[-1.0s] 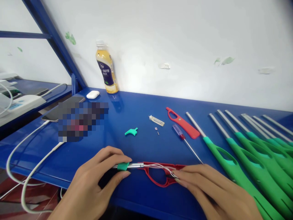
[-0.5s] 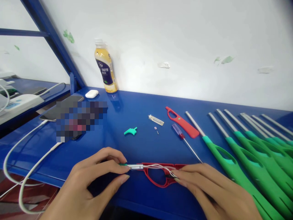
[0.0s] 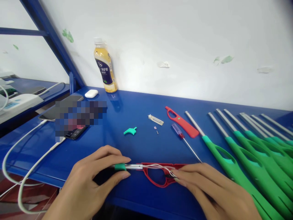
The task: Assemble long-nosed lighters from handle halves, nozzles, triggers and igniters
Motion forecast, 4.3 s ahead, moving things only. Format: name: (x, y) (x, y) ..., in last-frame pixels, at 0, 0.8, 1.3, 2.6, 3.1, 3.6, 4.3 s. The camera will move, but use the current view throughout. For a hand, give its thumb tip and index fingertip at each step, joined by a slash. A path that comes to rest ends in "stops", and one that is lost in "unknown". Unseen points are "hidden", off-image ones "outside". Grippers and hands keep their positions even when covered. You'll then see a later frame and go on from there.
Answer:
metal nozzle with green collar: (120, 167) (114, 164) (120, 165) (114, 164) (116, 165) (117, 163) (119, 162)
red handle half with wires: (170, 173) (170, 173) (171, 172) (177, 174) stops
green trigger: (130, 131) (130, 131) (130, 131) (164, 178) (167, 179) (168, 175) (167, 174)
left hand: (133, 165)/(132, 161) (123, 165)/(138, 166) (126, 137)/(129, 126) (143, 170)/(156, 174) (145, 169)/(158, 175) (145, 166)/(161, 168) (142, 167)/(161, 168)

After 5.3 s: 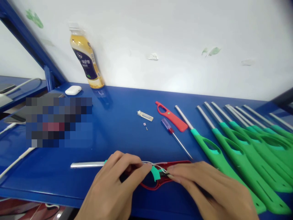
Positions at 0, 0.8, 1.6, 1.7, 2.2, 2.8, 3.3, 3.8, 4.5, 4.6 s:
metal nozzle with green collar: (104, 164) (104, 163) (106, 164) (106, 164) (106, 165) (107, 165) (108, 165) (104, 164) (123, 168) (124, 168)
red handle half with wires: (167, 171) (167, 171) (166, 171) (167, 171) (167, 170) (167, 170) (165, 169) (164, 173) (162, 177) (163, 177)
left hand: (127, 168)/(149, 168) (128, 169)/(150, 169) (146, 176)/(152, 174) (146, 177)/(153, 173) (147, 180)/(151, 171) (148, 182)/(152, 172) (144, 183)/(154, 171) (113, 171)/(125, 157) (109, 170)/(121, 169) (110, 172)/(122, 169)
right hand: (182, 174)/(169, 174) (184, 176)/(169, 176) (178, 175)/(167, 180) (179, 174)/(168, 180) (166, 182)/(163, 175) (175, 170)/(168, 175) (170, 177)/(167, 180) (165, 182)/(164, 168) (163, 184)/(159, 167) (164, 184)/(159, 167)

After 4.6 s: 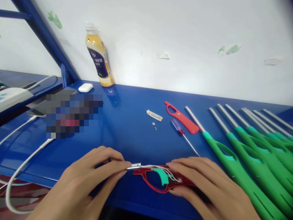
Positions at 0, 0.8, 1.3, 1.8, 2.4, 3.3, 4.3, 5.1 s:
metal nozzle with green collar: (133, 166) (114, 168) (114, 170) (91, 173) (115, 168) (121, 169) (76, 178) (76, 178)
clear gas tank: (155, 116) (155, 116) (155, 116) (155, 116) (155, 116) (155, 116) (152, 115) (198, 128)
left hand: (121, 168)/(132, 166) (112, 173)/(134, 174) (120, 172)/(135, 168) (136, 168)/(150, 164) (120, 170)/(138, 171) (122, 172)/(156, 169) (126, 147)/(143, 146) (155, 130)/(154, 121)
right hand: (174, 186)/(168, 168) (173, 184)/(168, 167) (175, 183)/(166, 169) (173, 183)/(164, 168) (177, 184)/(165, 168) (173, 182)/(163, 170) (154, 118)/(153, 109) (199, 131)/(199, 135)

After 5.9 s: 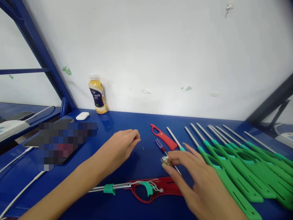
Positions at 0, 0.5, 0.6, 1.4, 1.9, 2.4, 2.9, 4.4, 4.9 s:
clear gas tank: (166, 161) (157, 164) (157, 163) (157, 165) (158, 164) (155, 164) (168, 157) (167, 177) (167, 177)
tiny white clip: (140, 140) (148, 158) (148, 158) (151, 163) (149, 162) (150, 164) (162, 155) hidden hidden
left hand: (143, 144)/(139, 142) (147, 155)/(151, 160) (146, 154)/(149, 163) (151, 155)/(153, 166) (152, 154)/(148, 159) (155, 156)/(136, 163) (149, 152)/(146, 152) (149, 177)/(158, 181) (149, 181)/(159, 184)
right hand: (168, 164)/(165, 164) (156, 165)/(152, 160) (156, 166)/(152, 163) (156, 166)/(151, 163) (157, 163)/(151, 160) (167, 162)/(149, 157) (169, 159)/(162, 160) (177, 182)/(167, 177) (176, 182)/(167, 177)

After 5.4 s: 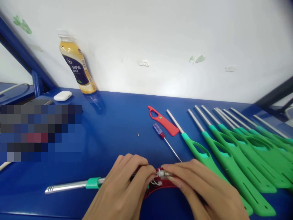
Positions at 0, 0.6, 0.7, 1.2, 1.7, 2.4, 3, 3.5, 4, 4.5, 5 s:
clear gas tank: (165, 174) (167, 174) (167, 174) (166, 175) (166, 175) (168, 175) (166, 172) (167, 174) (165, 176) (166, 177) (170, 177)
left hand: (141, 174)/(154, 175) (145, 173)/(156, 172) (145, 173)/(155, 172) (142, 175)/(155, 174) (142, 176)/(156, 177) (148, 187)/(152, 172) (157, 191)/(156, 172) (150, 189)/(154, 173) (151, 189)/(156, 174) (150, 190)/(156, 178) (153, 191)/(153, 180)
right hand: (176, 177)/(162, 172) (179, 177)/(165, 171) (180, 177)/(165, 171) (177, 178)/(164, 171) (175, 177)/(163, 170) (172, 174)/(164, 168) (177, 173)/(165, 171) (173, 175)/(164, 169) (177, 176)/(161, 169) (175, 175)/(160, 169) (188, 177)/(175, 168)

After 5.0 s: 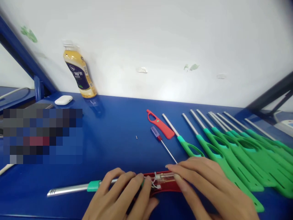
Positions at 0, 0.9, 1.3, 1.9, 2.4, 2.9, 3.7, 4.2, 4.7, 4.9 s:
metal nozzle with green collar: (93, 186) (93, 186) (90, 185) (95, 185) (96, 185) (104, 185) (98, 185) (98, 189) (84, 186) (75, 185)
red handle half with wires: (156, 185) (156, 185) (156, 185) (156, 185) (156, 185) (152, 196) (153, 194) (150, 186) (146, 184) (144, 182)
green trigger: (143, 185) (143, 185) (143, 185) (143, 185) (143, 185) (145, 188) (145, 188) (140, 184) (135, 181) (132, 179)
red handle cover half: (161, 125) (158, 122) (158, 123) (158, 126) (158, 181) (154, 186) (153, 185) (149, 179) (144, 188) (142, 193)
left hand: (150, 191)/(150, 181) (124, 135)/(132, 134) (101, 191)/(116, 178) (104, 185)/(121, 183) (105, 182)/(121, 184) (115, 183)/(120, 171) (111, 184)/(123, 186) (96, 191)/(120, 183) unknown
right hand: (182, 176)/(170, 169) (159, 124)/(164, 123) (161, 133)/(160, 125) (161, 132)/(158, 127) (170, 178)/(161, 178) (168, 188)/(156, 180) (165, 178)/(157, 182) (159, 181)/(148, 173) (148, 157)/(147, 162) (156, 135)/(157, 130)

